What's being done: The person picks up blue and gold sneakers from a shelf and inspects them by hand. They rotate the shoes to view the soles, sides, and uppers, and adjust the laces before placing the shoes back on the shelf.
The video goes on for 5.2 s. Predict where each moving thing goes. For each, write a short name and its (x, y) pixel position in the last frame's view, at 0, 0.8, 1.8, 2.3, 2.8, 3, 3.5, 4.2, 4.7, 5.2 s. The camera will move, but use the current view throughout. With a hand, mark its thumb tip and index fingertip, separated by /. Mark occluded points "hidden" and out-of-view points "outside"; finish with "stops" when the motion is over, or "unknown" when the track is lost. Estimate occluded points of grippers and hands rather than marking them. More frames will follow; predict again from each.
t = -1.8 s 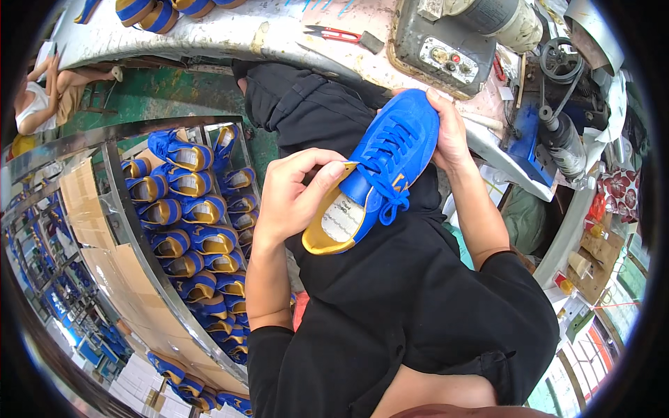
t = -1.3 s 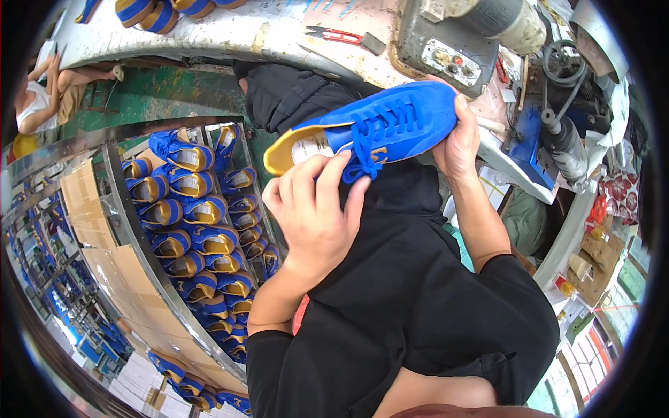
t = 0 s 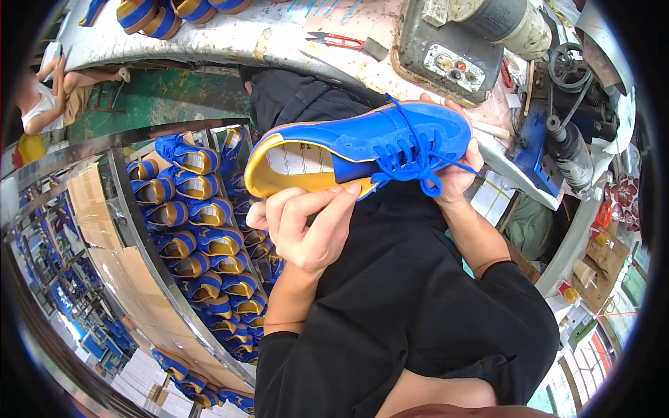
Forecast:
blue and gold sneaker: (358, 152) (495, 127) outside hidden hidden hidden hidden hidden hidden hidden
pair of blue and gold sneakers: hidden hidden hidden hidden (244, 400) (255, 404) (169, 341) (119, 274) stops
pair of blue and gold sneakers: hidden hidden hidden hidden (177, 404) (177, 404) (177, 404) (172, 370) (190, 363) (181, 362)
left hand: (348, 192)/(354, 189) (505, 104)/(492, 24) (271, 26)/(181, 11) (218, 179)/(185, 174) (249, 403)/(248, 410) (265, 404)/(268, 407) (190, 348)/(192, 351) (186, 362)/(173, 375) (186, 358)/(175, 363) (175, 354)/(177, 356)
right hand: (479, 136)/(446, 99) (581, 169)/(555, 136) (452, 115)/(427, 106) (390, 143)/(380, 146) (317, 153)/(314, 147) (308, 162)/(307, 154) (260, 292)/(241, 294) (210, 309)/(194, 305) (219, 316)/(206, 310) (214, 320)/(201, 313)

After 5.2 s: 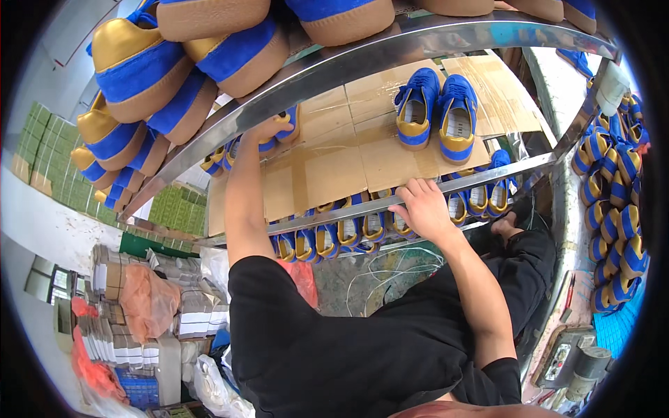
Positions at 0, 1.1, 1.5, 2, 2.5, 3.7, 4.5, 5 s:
pair of blue and gold sneakers: (277, 131) (382, 126) stops
blue and gold sneaker: hidden hidden (242, 153) (418, 76) (551, 142) (531, 364) (559, 404) (570, 379)
blue and gold sneaker: hidden hidden hidden hidden (527, 105) (591, 205) stops
blue and gold sneaker: hidden hidden hidden hidden (519, 124) (552, 163) stops
left hand: (291, 126)/(280, 125) (234, 149)/(227, 154) (238, 149)/(235, 152) (392, 75)/(380, 74) (529, 144)/(504, 129) (527, 338)/(561, 338) (577, 370)/(600, 345) (600, 322)/(600, 309)
right hand: (394, 210)/(402, 197) (402, 211)/(407, 195) (399, 214)/(404, 198) (429, 210)/(442, 188) (532, 166)/(545, 167) (525, 398)/(535, 390) unknown

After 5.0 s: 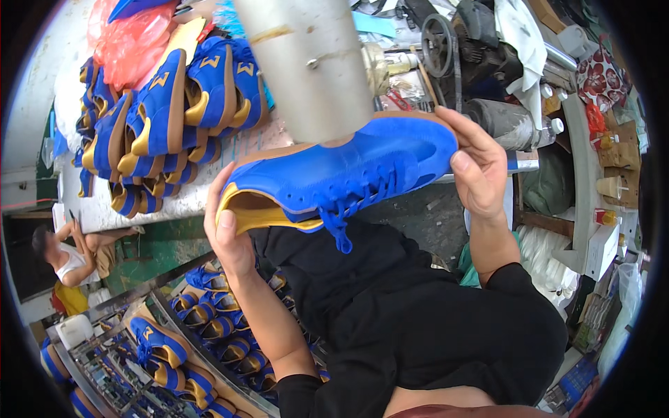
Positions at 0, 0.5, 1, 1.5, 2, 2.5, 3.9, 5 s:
blue and gold sneaker: (340, 176) (398, 212) (390, 200) (371, 196) (357, 204) (359, 239) (381, 158) (275, 215)
left hand: (224, 208)/(230, 163) (344, 257)/(332, 225) (332, 195)/(339, 194) (311, 175)/(322, 177) (341, 279)/(310, 265) (232, 264)/(221, 256) (331, 197)/(279, 164) (210, 323)/(158, 258)
right hand: (457, 155)/(440, 109) (471, 159)/(439, 124) (481, 122)/(440, 95) (468, 110)/(430, 93) (412, 186)/(399, 142) (393, 194)/(368, 176) (509, 129)/(464, 104) (379, 121)/(334, 113)

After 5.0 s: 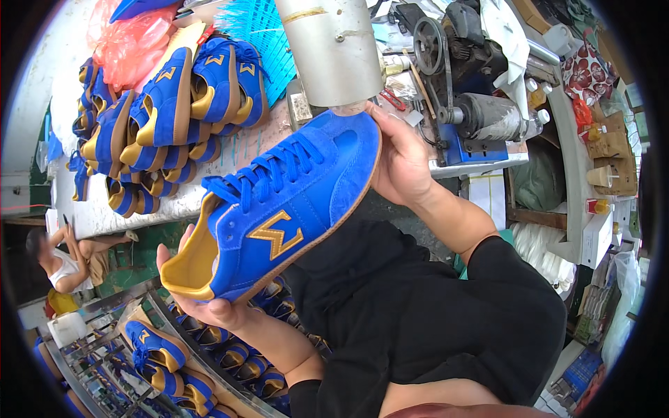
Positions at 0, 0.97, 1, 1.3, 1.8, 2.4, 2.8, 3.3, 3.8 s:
blue and gold sneaker: (277, 207) (310, 149) (311, 148) (311, 144) (337, 146) (326, 172) (235, 205) (128, 106) (124, 104)
blue and gold sneaker: (151, 369) (151, 369) (151, 369) (151, 369) (151, 369) (151, 369) (151, 369) (151, 369) (150, 388)
left hand: (217, 307)/(161, 246) (200, 158)/(216, 140) (200, 153)/(216, 137) (204, 143)/(225, 134) (221, 133)/(251, 132) (247, 203)/(235, 177) (243, 291)/(192, 287) (128, 170)/(95, 177) (161, 398)/(159, 398)
right hand: (379, 108)/(338, 102) (426, 91)/(392, 105) (427, 91)/(393, 105) (430, 96)/(389, 109) (459, 109)/(412, 124) (426, 107)/(389, 116) (341, 160)/(321, 169) (337, 219)/(334, 224) (313, 223)/(314, 228)

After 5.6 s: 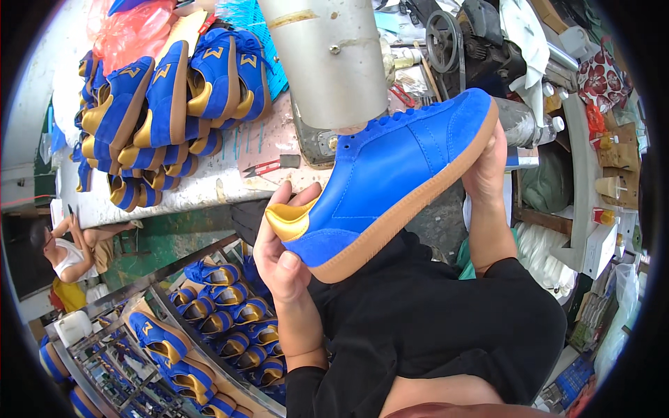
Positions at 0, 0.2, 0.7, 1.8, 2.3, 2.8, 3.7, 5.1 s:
blue and gold sneaker: (387, 183) (393, 160) (385, 147) (325, 204) (324, 183) (296, 270) (287, 268) (294, 272)
small gray cleaning block: hidden hidden hidden hidden hidden hidden (323, 282) (337, 269)
left hand: (293, 255)/(284, 185) (285, 205)/(298, 152) (235, 165)/(270, 137) (254, 289)/(219, 248) (243, 259)/(223, 217) (234, 293)/(241, 282) (241, 246)/(241, 249) (244, 252)/(245, 260)
right hand: (490, 139)/(470, 97) (505, 129)/(484, 98) (492, 148)/(478, 115) (427, 160)/(386, 113) (427, 126)/(401, 91) (344, 217)/(338, 200) (333, 278)/(318, 277) (334, 270)/(327, 265)

